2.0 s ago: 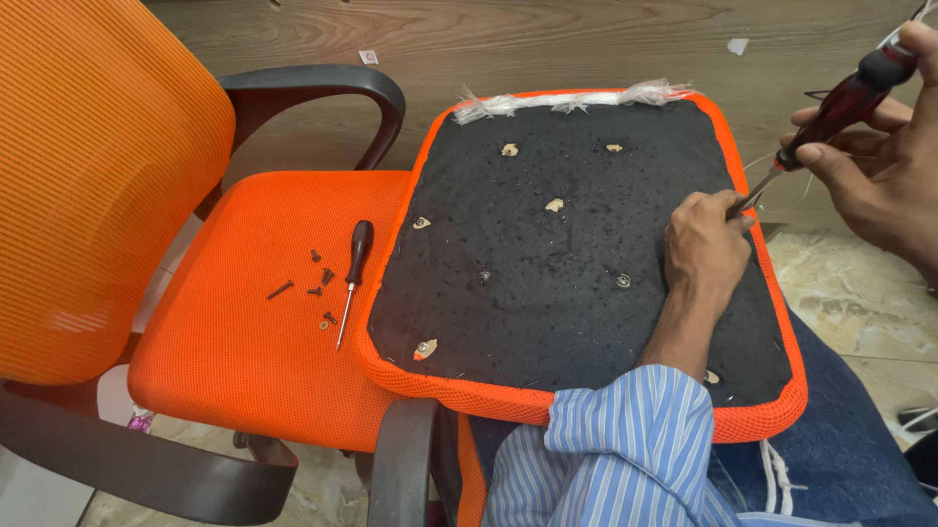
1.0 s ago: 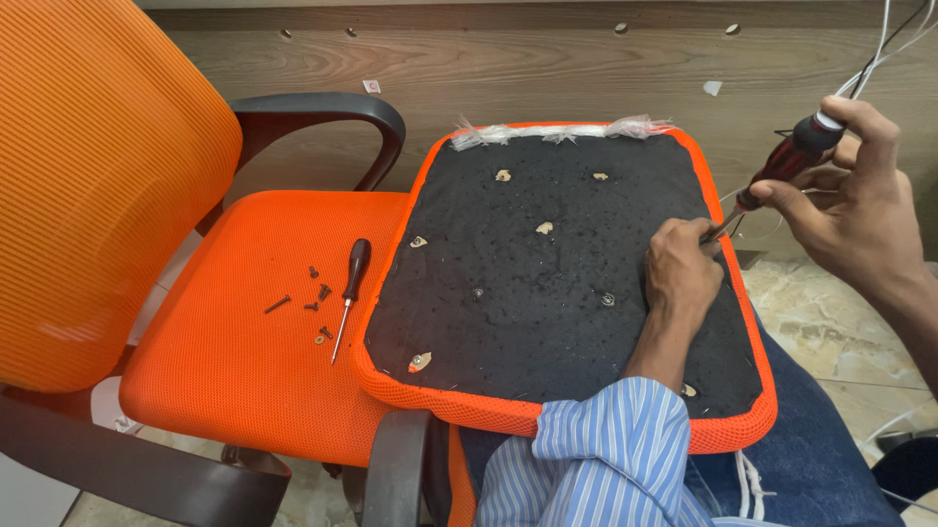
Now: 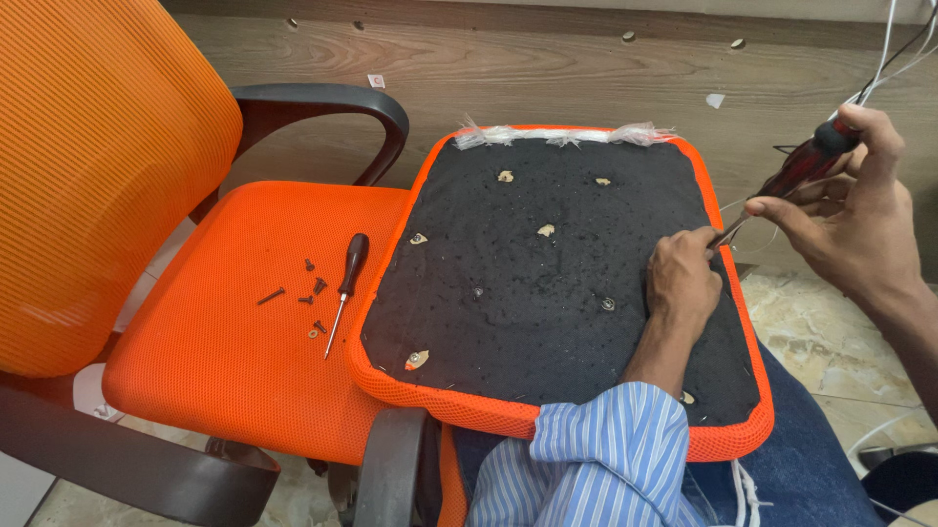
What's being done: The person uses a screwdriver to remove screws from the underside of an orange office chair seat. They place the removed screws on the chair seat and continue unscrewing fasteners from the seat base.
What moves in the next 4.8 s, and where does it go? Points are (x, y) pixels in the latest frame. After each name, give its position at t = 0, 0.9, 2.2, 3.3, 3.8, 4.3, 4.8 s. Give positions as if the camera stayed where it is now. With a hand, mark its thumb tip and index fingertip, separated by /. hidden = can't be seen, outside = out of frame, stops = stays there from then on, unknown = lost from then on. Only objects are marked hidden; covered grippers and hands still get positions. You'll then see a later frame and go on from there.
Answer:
large red and black screwdriver: (791, 173) (805, 172) (806, 176) (792, 180) (783, 179) (770, 170) (793, 177)
left hand: (711, 257)/(718, 242) (714, 256)/(721, 236) (718, 256)/(720, 245) (725, 244)/(724, 238) (718, 254)/(730, 239) (709, 260)/(728, 237) (733, 252)/(725, 238)
right hand: (762, 209)/(847, 121) (762, 200)/(851, 116) (782, 206)/(866, 114) (751, 209)/(848, 120) (757, 195)/(843, 122) (748, 214)/(753, 167) (736, 215)/(758, 201)

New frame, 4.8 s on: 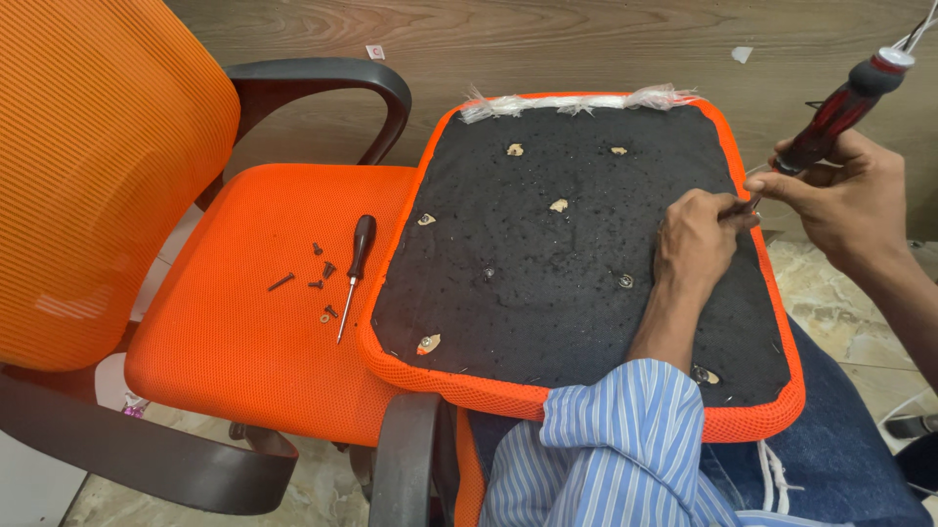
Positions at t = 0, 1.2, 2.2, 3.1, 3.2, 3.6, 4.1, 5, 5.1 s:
large red and black screwdriver: (821, 132) (821, 123) (795, 122) (808, 120) (815, 122) (834, 125) (816, 123) stops
left hand: (753, 217)/(744, 203) (732, 218)/(744, 209) (732, 215)/(741, 204) (731, 227)/(738, 208) (737, 229)/(739, 215) (739, 216)/(735, 218) (741, 232)/(734, 220) (740, 221)/(737, 216) (742, 221)/(736, 217)
right hand: (757, 177)/(781, 160) (762, 175)/(796, 106) (776, 167)/(781, 111) (779, 158)/(788, 120) (777, 161)/(793, 136) (768, 163)/(790, 137) (778, 162)/(793, 127) stops

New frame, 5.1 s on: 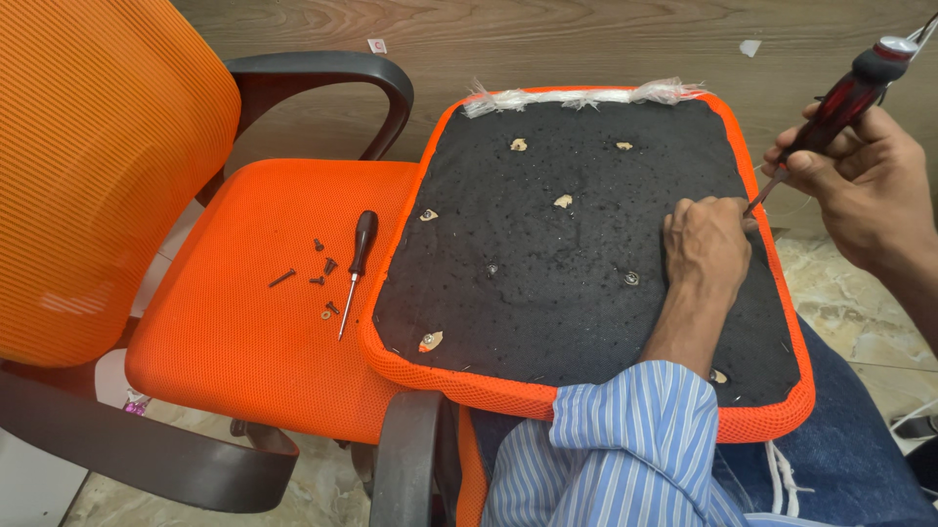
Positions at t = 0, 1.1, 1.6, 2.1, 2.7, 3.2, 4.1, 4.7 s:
large red and black screwdriver: (830, 122) (833, 122) (802, 127) (829, 135) (829, 129) (826, 133) (853, 115) (869, 138)
left hand: (751, 220)/(744, 215) (743, 224)/(742, 216) (744, 222)/(744, 209) (740, 215)/(750, 209) (732, 224)/(750, 200) (741, 221)/(752, 209) (753, 215)/(755, 205) (760, 212)/(761, 202)
right hand: (793, 159)/(806, 125) (791, 160)/(815, 118) (781, 170)/(775, 134) (804, 167)/(847, 66) (791, 157)/(833, 101) (785, 165)/(830, 112) (825, 93)/(844, 103) (864, 103)/(879, 110)

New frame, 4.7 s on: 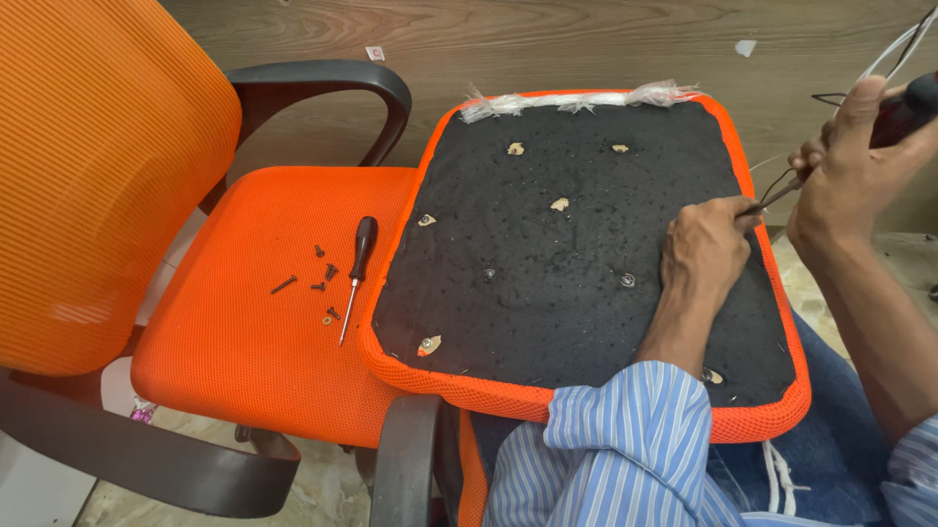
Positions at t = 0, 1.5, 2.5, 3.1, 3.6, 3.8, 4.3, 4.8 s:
large red and black screwdriver: (865, 138) (876, 225) (802, 194) (805, 173) (777, 167) (761, 156) (741, 127) (712, 125)
detached orange seat with black underside: (575, 258) (577, 272) (567, 272) (567, 272) (569, 273) (569, 273) (573, 273) (590, 277)
left hand: (757, 212)/(759, 202) (756, 293)/(769, 279) (699, 230)/(696, 214) (676, 232)/(670, 198) (674, 231)/(667, 223) (675, 231)/(669, 220) (692, 240)/(676, 229) (710, 261)/(691, 242)
right hand: (859, 103)/(875, 109) (836, 195)/(826, 236) (749, 195)/(742, 199) (760, 170)/(757, 170) (730, 171)/(739, 164) (716, 160)/(722, 153) (705, 136)/(705, 145) (682, 144)/(700, 127)

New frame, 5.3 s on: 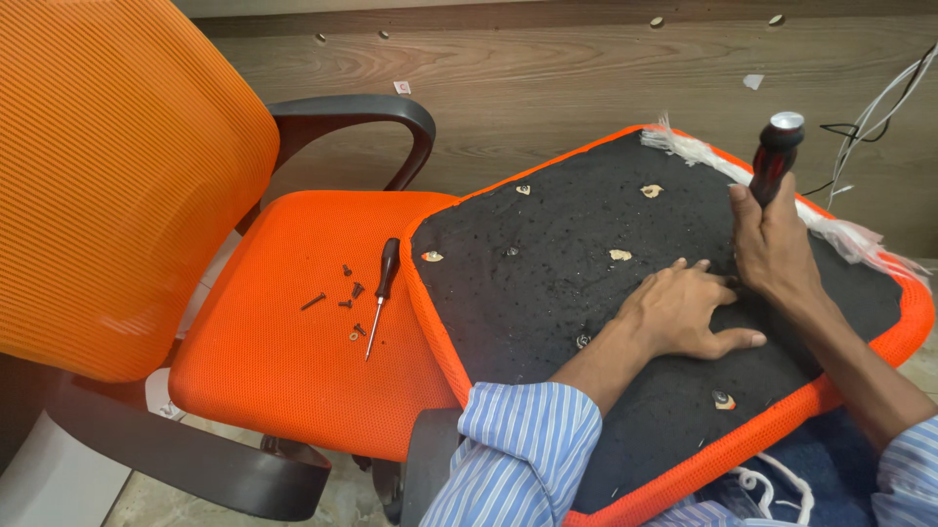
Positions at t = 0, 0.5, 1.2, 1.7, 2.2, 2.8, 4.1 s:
large red and black screwdriver: (768, 176) (793, 202) (752, 224) (755, 222) (744, 217) (786, 225) (532, 260)
detached orange seat with black underside: (633, 305) (650, 314) (649, 305) (652, 305) (651, 289) (653, 267) (628, 256)
left hand: (757, 347)/(729, 303) (763, 393)/(747, 330) (673, 458)/(676, 352) outside/(669, 408) (556, 478)/(633, 383) (568, 432)/(573, 347) (424, 315)/(407, 304)
right hand: (738, 186)/(761, 185) (762, 213)/(791, 205) (727, 230)/(757, 229) (728, 230)/(759, 227) (719, 226)/(754, 228) (740, 232)/(748, 220) (526, 265)/(532, 250)

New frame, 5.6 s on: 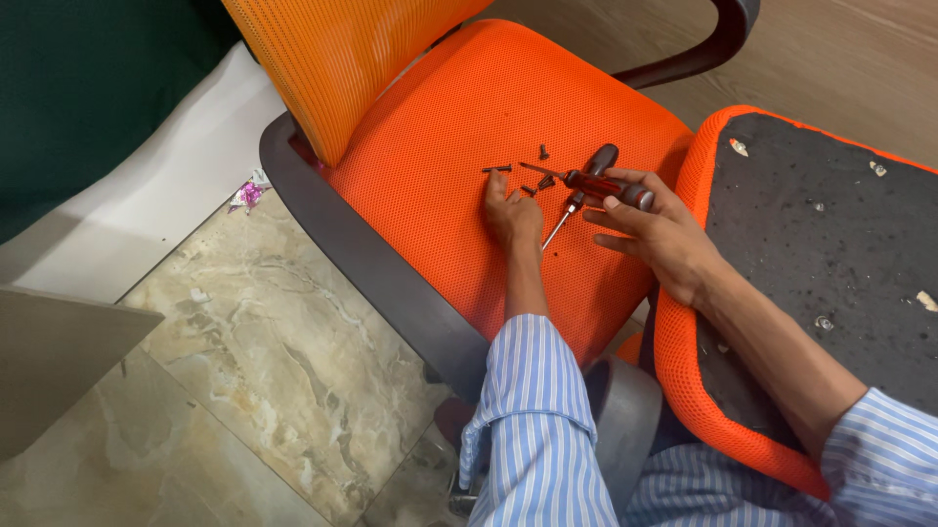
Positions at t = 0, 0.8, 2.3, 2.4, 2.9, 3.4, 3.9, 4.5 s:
large red and black screwdriver: (589, 183) (611, 183) (649, 178) (663, 172) (852, 176) outside outside outside
long black screw: (497, 168) hidden (551, 169) (560, 167) (721, 133) outside outside outside
left hand: (525, 212)/(491, 168) (531, 193)/(486, 164) (553, 178)/(542, 176) (565, 174)/(558, 176) (703, 142)/(695, 132) outside outside outside
right hand: (612, 200)/(607, 179) (641, 196)/(630, 175) (702, 182)/(667, 174) (725, 173)/(686, 173) (918, 189)/(871, 193) outside outside outside

